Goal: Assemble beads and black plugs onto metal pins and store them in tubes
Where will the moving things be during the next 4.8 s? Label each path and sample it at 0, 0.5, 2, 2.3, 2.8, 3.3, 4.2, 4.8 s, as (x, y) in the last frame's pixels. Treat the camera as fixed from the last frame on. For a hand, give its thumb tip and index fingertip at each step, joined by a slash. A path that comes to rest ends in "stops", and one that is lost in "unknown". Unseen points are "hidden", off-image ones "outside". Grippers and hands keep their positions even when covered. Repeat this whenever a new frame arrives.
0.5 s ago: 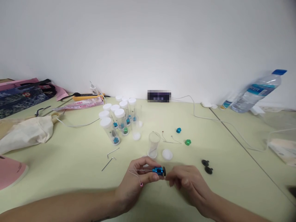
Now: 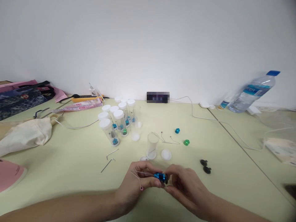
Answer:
blue bead on metal pin with black plug: (160, 177) (162, 180) (163, 220) (161, 201) (184, 181) (171, 163) (155, 165) (146, 160)
clear plastic tube: (152, 146) (152, 146) (152, 146) (152, 146) (155, 142) (150, 153) (151, 155) (152, 152)
left hand: (164, 184)/(161, 174) (164, 190)/(159, 179) (168, 213)/(184, 218) (157, 192)/(164, 188) (160, 154)/(159, 141) (166, 167)/(168, 145) (161, 170)/(165, 150) (162, 167)/(166, 146)
right hand: (166, 187)/(164, 179) (170, 186)/(166, 182) (184, 189)/(168, 176) (183, 180)/(175, 191) (195, 156)/(188, 170) (206, 149)/(199, 164) (186, 161)/(171, 162) (191, 157)/(164, 155)

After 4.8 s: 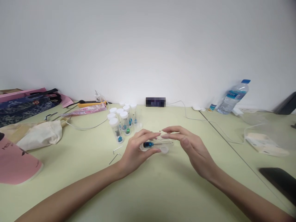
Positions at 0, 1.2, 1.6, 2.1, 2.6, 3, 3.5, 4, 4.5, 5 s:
blue bead on metal pin with black plug: (148, 145) (149, 141) (149, 141) (149, 143) (149, 142) (148, 140) (146, 145) (145, 138) hidden hidden
clear plastic tube: (153, 144) (155, 140) (155, 140) (156, 143) (156, 142) (154, 139) (156, 145) (144, 128) (161, 140) (162, 143)
white tube cap: (164, 150) (164, 150) (164, 150) (164, 150) (164, 150) (164, 150) (165, 149) (165, 148) (171, 136) (174, 139)
left hand: (161, 150)/(163, 134) (153, 144)/(158, 135) (153, 144)/(155, 131) (154, 146)/(157, 135) (154, 145)/(156, 135) (154, 143)/(151, 130) (157, 150)/(159, 138) (147, 128)/(146, 119) (160, 143)/(164, 136) (161, 147)/(164, 138)
right hand: (179, 136)/(161, 139) (172, 138)/(167, 144) (172, 142)/(164, 143) (173, 143)/(161, 143) (171, 142)/(162, 141) (183, 143)/(168, 140) (180, 154)/(162, 143) (165, 151)/(162, 142) (170, 140)/(167, 130) (173, 144)/(165, 134)

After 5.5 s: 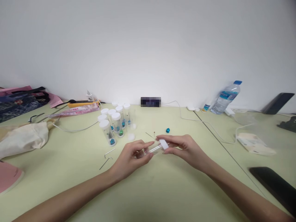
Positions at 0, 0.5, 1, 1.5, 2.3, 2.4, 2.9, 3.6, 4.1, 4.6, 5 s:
blue bead on metal pin with black plug: hidden (138, 148) (119, 137) hidden hidden hidden hidden hidden hidden (122, 139) (122, 139)
clear plastic tube: (154, 149) (134, 141) (115, 130) (118, 134) (120, 131) stops
white tube cap: (164, 144) (131, 130) (112, 117) (118, 124) (115, 123) stops
white cap holding tiny screws: (139, 159) (139, 159) (139, 159) (142, 165) stops
clear plastic tube: hidden hidden (133, 120) (133, 120) (144, 125) (148, 134) (151, 142) (151, 138) stops
clear plastic tube: (131, 129) (131, 129) (131, 129) (131, 129) (131, 129) (131, 129) (132, 129) (143, 141) stops
green bead: (176, 140) (176, 140) (176, 140) (176, 140) (176, 140) (176, 140) (176, 140) (176, 140) (176, 140) (176, 139) (172, 151)
left hand: (152, 153)/(156, 143) (136, 144)/(133, 127) (120, 129)/(113, 114) (122, 133)/(120, 121) (121, 133)/(118, 123) (122, 132)/(118, 122) (132, 121)/(134, 116) (144, 133)/(142, 130) (146, 137)/(144, 125) (146, 176)/(150, 166) (143, 170)/(145, 163)
right hand: (163, 150)/(156, 138) (162, 146)/(157, 133) (140, 166)/(134, 155) (142, 126)/(138, 123) (146, 120)/(146, 123) (151, 127)/(151, 131) (149, 142)/(152, 127) (149, 148)/(148, 142) (154, 153)/(157, 134) (178, 140)/(174, 134) (177, 152)/(174, 155)

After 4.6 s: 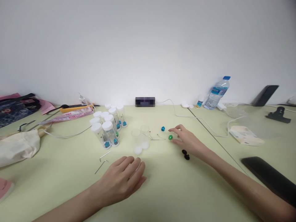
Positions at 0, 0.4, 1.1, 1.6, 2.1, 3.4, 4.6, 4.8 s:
white cap holding tiny screws: (137, 165) (138, 165) (135, 169) (133, 167) (133, 167) hidden (131, 168) (130, 166)
green bead: (170, 137) (167, 149) (156, 161) stops
bent metal pin with eyelet: (160, 138) (160, 138) (160, 142) (157, 149) (167, 154) (167, 154) (161, 149) (163, 155)
left hand: (141, 176)/(144, 166) (139, 170)/(140, 163) (143, 175)/(138, 163) (148, 135)/(143, 123) (146, 131)/(144, 125) (151, 169)/(151, 164) (136, 175)/(132, 164) (133, 172)/(133, 164)
right hand: (173, 138)/(169, 132) (172, 149)/(169, 152) (170, 144)/(167, 148) (168, 149)/(167, 154) (168, 143)/(171, 145) (168, 150)/(160, 148) (169, 152)/(168, 156) (179, 155)/(171, 161)

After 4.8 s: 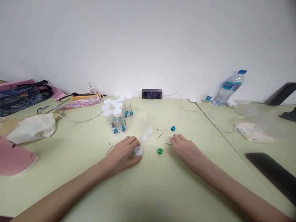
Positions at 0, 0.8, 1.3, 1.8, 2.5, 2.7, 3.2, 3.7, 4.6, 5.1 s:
white cap holding tiny screws: (138, 150) hidden hidden hidden (138, 151) (138, 151) (138, 151) (138, 151) (143, 163) (143, 164)
bent metal pin with eyelet: (169, 144) (166, 147) (162, 150) (162, 149) stops
metal hex key: (110, 149) (110, 149) (110, 149) (110, 149) (110, 149) (110, 150) (127, 159) (148, 172) (150, 167) (149, 168)
left hand: (141, 155)/(140, 149) (163, 153)/(159, 153) (164, 155)/(158, 155) (153, 159)/(151, 151) (106, 140)/(111, 142) (110, 142)/(111, 146) (135, 157)/(137, 158) (146, 162)/(141, 144) (145, 169)/(148, 162) (146, 170)/(149, 164)
right hand: (184, 145)/(177, 150) (172, 144)/(173, 150) (167, 148)/(169, 153) (167, 152)/(159, 151) (159, 175)/(150, 172) (157, 176)/(149, 175) (153, 175)/(148, 167) (155, 169)/(151, 176) (160, 169)/(154, 170) (160, 169)/(154, 171)

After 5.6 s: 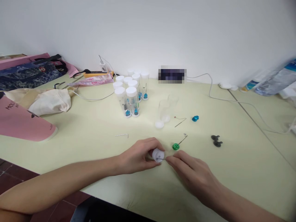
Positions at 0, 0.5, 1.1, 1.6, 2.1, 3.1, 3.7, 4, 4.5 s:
white cap holding tiny screws: (158, 155) (158, 154) (154, 149) (133, 129) (130, 127) stops
metal hex key: (163, 159) (163, 159) (166, 159) (166, 161) (177, 169) (188, 157) stops
left hand: (161, 163)/(165, 155) (162, 164)/(164, 154) (158, 161)/(159, 147) (133, 133)/(137, 131) (161, 149)/(165, 139) (181, 152)/(180, 147) (173, 141)/(180, 146) (175, 142)/(180, 146) (166, 144)/(168, 147)
right hand: (177, 164)/(168, 163) (176, 163)/(169, 163) (173, 159)/(172, 164) (173, 160)/(172, 165) (181, 167)/(181, 173) (192, 157)/(193, 164) stops

